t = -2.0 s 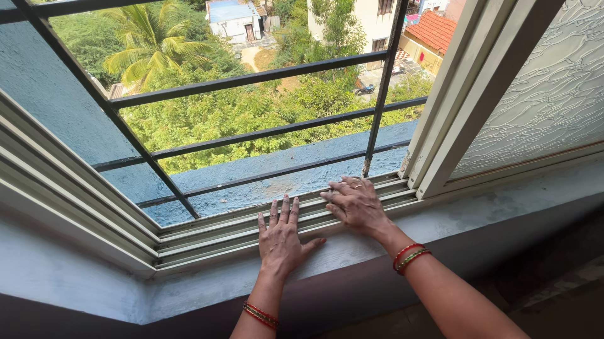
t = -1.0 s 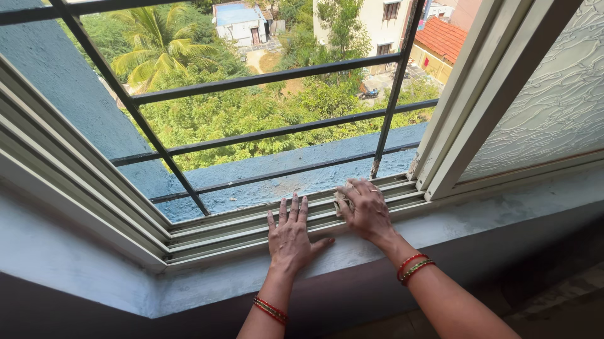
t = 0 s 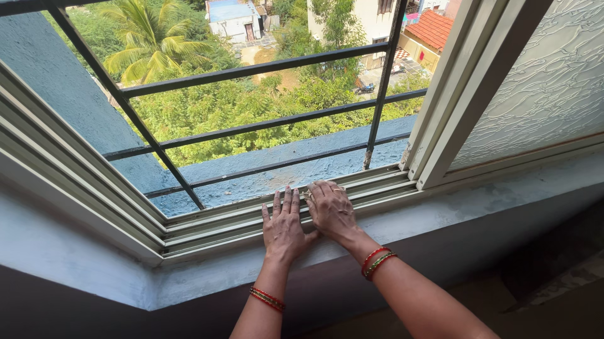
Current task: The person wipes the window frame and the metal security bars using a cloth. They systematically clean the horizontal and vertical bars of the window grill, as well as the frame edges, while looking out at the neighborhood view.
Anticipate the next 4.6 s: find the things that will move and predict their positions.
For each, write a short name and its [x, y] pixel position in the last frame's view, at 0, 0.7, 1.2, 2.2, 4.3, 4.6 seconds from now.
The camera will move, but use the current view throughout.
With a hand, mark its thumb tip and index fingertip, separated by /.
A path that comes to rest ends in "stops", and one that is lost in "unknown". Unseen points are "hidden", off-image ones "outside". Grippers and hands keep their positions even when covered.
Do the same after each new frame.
beige cleaning cloth: [311, 193] [351, 179] [420, 99] [474, 29] outside outside
left hand: [327, 236]/[293, 189] [330, 227]/[294, 188] [356, 212]/[314, 177] [446, 172]/[410, 113] [534, 52]/outside [550, 36]/outside
right hand: [308, 202]/[309, 184] [339, 194]/[341, 183] [412, 121]/[412, 98] [453, 60]/[450, 41] outside outside

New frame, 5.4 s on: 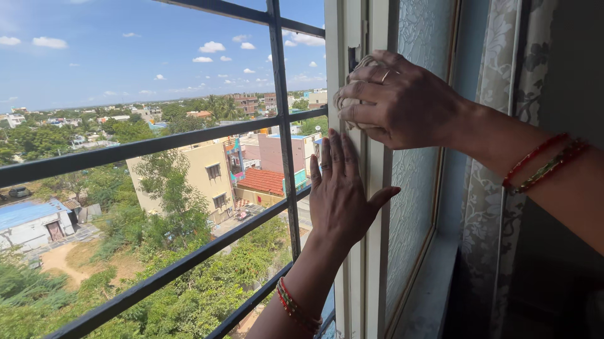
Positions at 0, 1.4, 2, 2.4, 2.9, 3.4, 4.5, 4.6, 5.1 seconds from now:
beige cleaning cloth: [357, 87] [339, 42] [354, 39] [362, 87] [369, 77] [364, 84] [382, 89] [383, 90] [387, 88]
left hand: [402, 190]/[339, 133] [392, 167]/[337, 91] [390, 169]/[332, 98] [371, 161]/[337, 113] [332, 153]/[336, 108] [335, 156]/[328, 114] [347, 149]/[314, 112] [346, 144]/[313, 109] [327, 147]/[304, 112]
right hand: [363, 114]/[348, 107] [344, 47]/[334, 33] [352, 73]/[336, 50] [357, 121]/[344, 102] [361, 120]/[353, 99] [358, 126]/[351, 107] [375, 126]/[366, 108] [374, 126]/[367, 110] [379, 126]/[370, 111]

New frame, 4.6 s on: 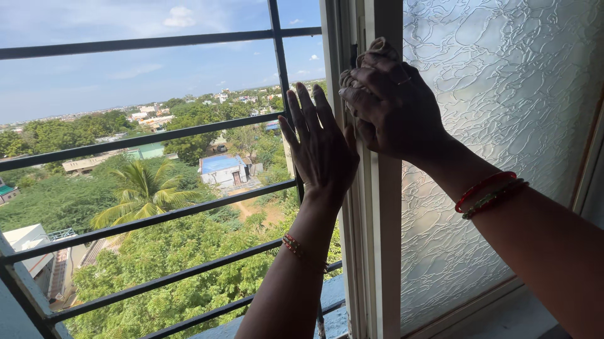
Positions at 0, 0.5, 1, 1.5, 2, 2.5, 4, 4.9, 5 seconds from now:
beige cleaning cloth: [368, 68] [370, 67] [283, 51] [246, 133] [213, 22] [136, 63] [208, 168] [214, 255] [213, 258]
sliding mesh screen panel: [343, 179] [343, 180] [320, 171] [294, 139] [297, 147] [259, 147] [291, 172] stops
left hand: [351, 123]/[309, 89] [331, 126]/[299, 93] [278, 136]/[230, 106] [246, 159]/[173, 112] [250, 142]/[199, 99] [177, 154]/[99, 125] [228, 254]/[153, 159] [243, 327]/[162, 255] [243, 334]/[158, 259]
right hand: [358, 107]/[349, 90] [361, 107]/[350, 91] [290, 71]/[277, 41] [238, 148]/[222, 127] [219, 39]/[191, 3] [131, 78]/[97, 49] [203, 187]/[180, 165] [212, 287]/[180, 274] [211, 284]/[180, 271]

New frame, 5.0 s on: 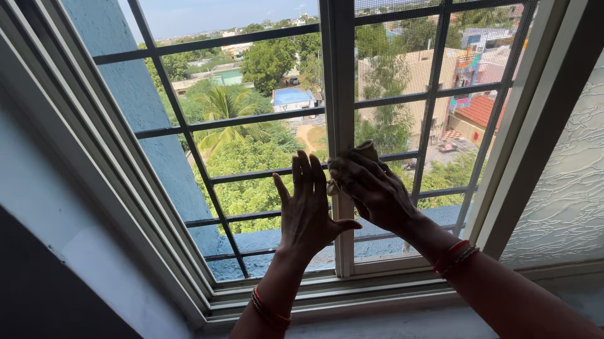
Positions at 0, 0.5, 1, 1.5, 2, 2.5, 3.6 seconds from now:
beige cleaning cloth: [353, 164] [347, 173] [348, 247] [364, 242] [362, 288] [356, 283] [364, 233]
left hand: [362, 230]/[311, 157] [362, 270]/[318, 203] [356, 300]/[314, 234] [358, 314]/[320, 245] [359, 338]/[328, 265] outside/[326, 270] [364, 298]/[317, 221]
right hand: [346, 185]/[330, 167] [329, 206]/[324, 177] [347, 259]/[336, 244] [347, 268]/[338, 243] [354, 313]/[345, 291] [351, 297]/[343, 283] [345, 253]/[343, 228]

